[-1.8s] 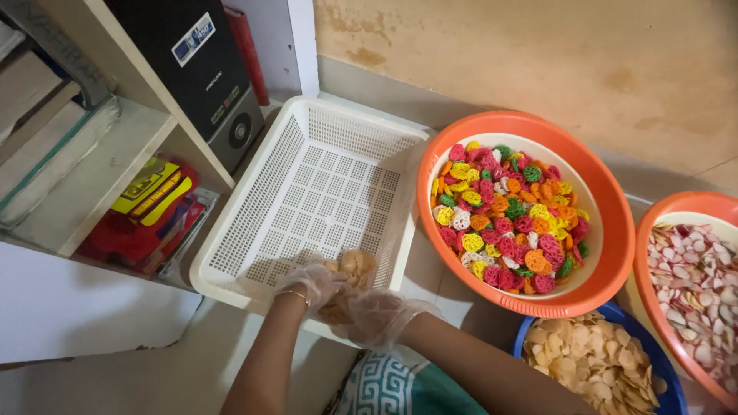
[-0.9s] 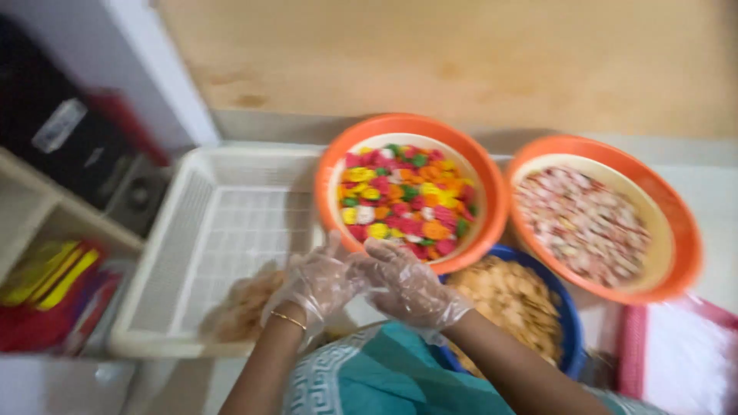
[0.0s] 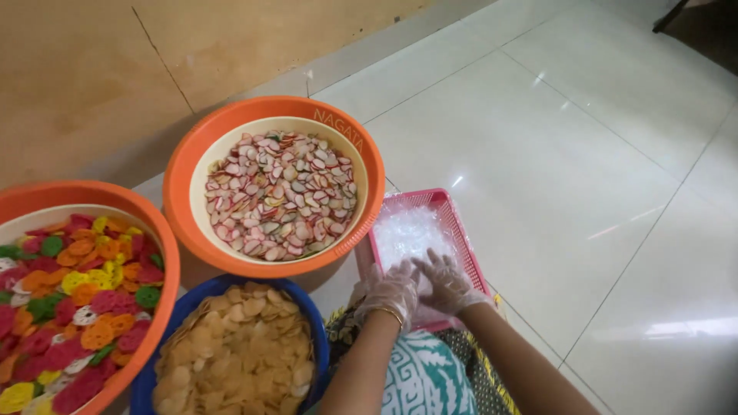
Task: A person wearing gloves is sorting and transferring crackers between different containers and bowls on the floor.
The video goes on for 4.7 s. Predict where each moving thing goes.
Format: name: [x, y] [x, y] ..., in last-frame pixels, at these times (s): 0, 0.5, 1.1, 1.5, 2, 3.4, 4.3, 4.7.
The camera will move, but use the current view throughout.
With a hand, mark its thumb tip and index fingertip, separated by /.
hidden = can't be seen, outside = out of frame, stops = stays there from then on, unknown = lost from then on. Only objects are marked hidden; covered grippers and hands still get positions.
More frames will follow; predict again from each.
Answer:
small clear plastic cracker bag: hidden [454, 303] [353, 313] [231, 369] [202, 373] [169, 398] [217, 369] [219, 366]
left hand: [411, 289]/[421, 268] [442, 301]/[444, 298] [310, 292]/[333, 295] [177, 384]/[186, 403] outside/[187, 409] [155, 413]/outside [209, 367]/[208, 352] [215, 364]/[211, 347]
right hand: [414, 303]/[405, 260] [455, 301]/[457, 301] [387, 297]/[386, 295] [301, 340]/[306, 341] [222, 402]/[229, 383] [258, 406]/[251, 379] [225, 380]/[230, 360] [220, 385]/[216, 350]

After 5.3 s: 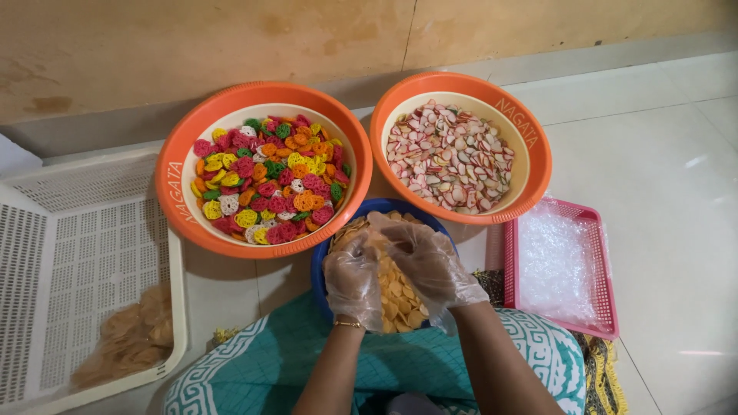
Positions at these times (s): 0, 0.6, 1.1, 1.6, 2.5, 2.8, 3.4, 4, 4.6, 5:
small clear plastic cracker bag: [375, 246] [367, 253] [363, 252] [379, 241] [372, 242] [373, 240] [367, 247] [344, 259] [345, 250] [342, 252]
left hand: [372, 248]/[368, 233] [359, 246]/[354, 231] [355, 250]/[348, 234] [369, 252]/[361, 235] [364, 237]/[360, 223] [368, 245]/[364, 230] [333, 265]/[348, 253] [318, 240]/[332, 245] [311, 245]/[314, 241] [308, 250]/[309, 243]
right hand: [385, 250]/[377, 228] [371, 290]/[380, 275] [378, 289]/[380, 281] [382, 228]/[391, 211] [370, 236]/[361, 227] [375, 231]/[373, 218] [378, 236]/[377, 233] [372, 303]/[389, 270] [380, 282]/[386, 292] [378, 291]/[380, 282]

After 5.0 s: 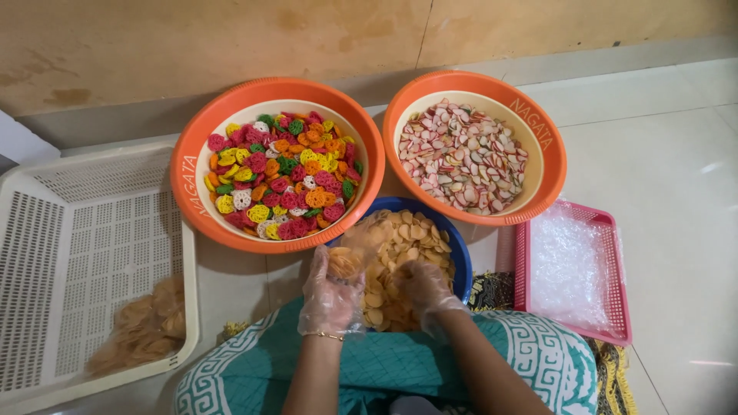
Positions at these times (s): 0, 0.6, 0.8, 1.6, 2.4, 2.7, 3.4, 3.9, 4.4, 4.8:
small clear plastic cracker bag: [355, 250] [375, 247] [376, 249] [379, 249] [380, 242] [383, 238] [373, 225] [374, 218] [372, 225] [379, 227]
left hand: [322, 247]/[322, 240] [342, 247]/[344, 241] [349, 248]/[348, 243] [348, 249]/[356, 248] [349, 237]/[355, 234] [353, 226]/[367, 237] [344, 217]/[361, 224] [352, 221]/[357, 215] [361, 229]/[352, 226] [368, 230]/[359, 235]
right hand: [389, 291]/[391, 281] [406, 204]/[408, 193] [392, 222]/[401, 202] [393, 223]/[397, 209] [425, 209]/[397, 197] [408, 201]/[400, 194] [376, 289]/[388, 247] [391, 291]/[393, 286] [423, 218]/[422, 209] [410, 174]/[417, 157]

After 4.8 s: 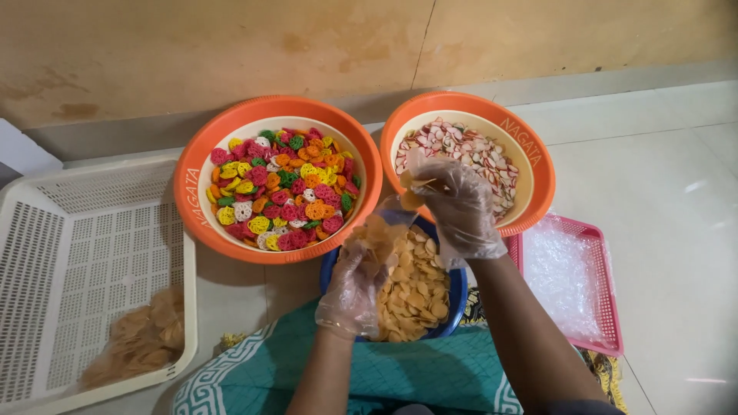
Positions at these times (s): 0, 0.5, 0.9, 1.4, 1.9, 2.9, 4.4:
left hand: [364, 238]/[356, 243] [362, 237]/[362, 240] [361, 238]/[365, 234] [361, 237]/[365, 236] [357, 243]/[364, 243] [344, 251]/[347, 244] [364, 255]/[364, 267]
right hand: [404, 184]/[411, 168] [397, 207]/[397, 198] [402, 213]/[398, 200] [397, 207]/[390, 194] [402, 194]/[385, 185] [378, 300]/[385, 291] [396, 227]/[382, 218]

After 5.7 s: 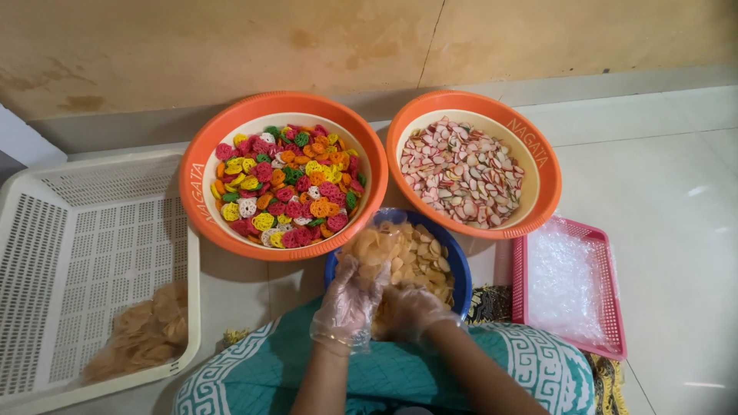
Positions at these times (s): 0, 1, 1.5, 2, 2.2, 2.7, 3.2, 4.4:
left hand: [355, 251]/[354, 254] [359, 256]/[353, 261] [363, 261]/[359, 263] [364, 257]/[361, 265] [363, 259]/[364, 259] [364, 264]/[364, 265] [363, 266]/[362, 271] [345, 262]/[357, 248]
right hand: [378, 325]/[387, 288] [402, 282]/[406, 270] [425, 209]/[426, 192] [393, 221]/[390, 224] [396, 234]/[390, 235] [397, 228]/[389, 230] [401, 237]/[386, 228] [410, 226]/[410, 216]

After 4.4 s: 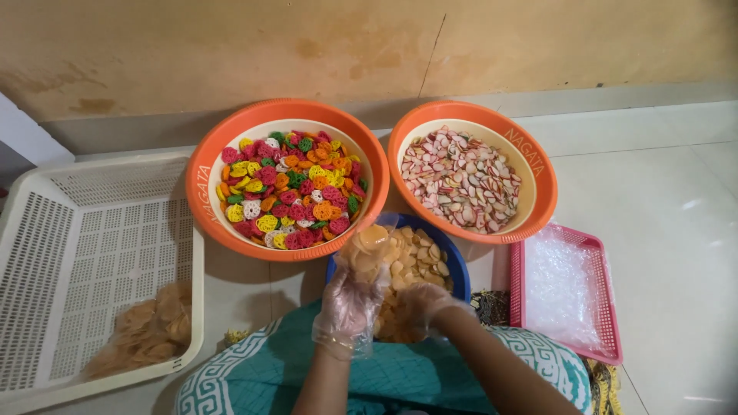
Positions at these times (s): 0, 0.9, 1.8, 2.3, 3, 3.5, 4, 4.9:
small clear plastic cracker bag: [369, 248] [386, 246] [397, 240] [399, 265] [396, 276] [281, 286] [108, 328] [61, 356]
left hand: [346, 262]/[357, 249] [362, 257]/[371, 251] [371, 259]/[375, 240] [399, 232]/[395, 230] [392, 254]/[387, 249] [278, 274]/[284, 272] [114, 327]/[105, 330] [67, 381]/[77, 388]
right hand: [409, 227]/[410, 218] [393, 218]/[402, 215] [398, 238]/[403, 240] [397, 253]/[408, 227] [401, 255]/[395, 260] [276, 284]/[284, 279] [79, 333]/[85, 322] [88, 371]/[103, 359]

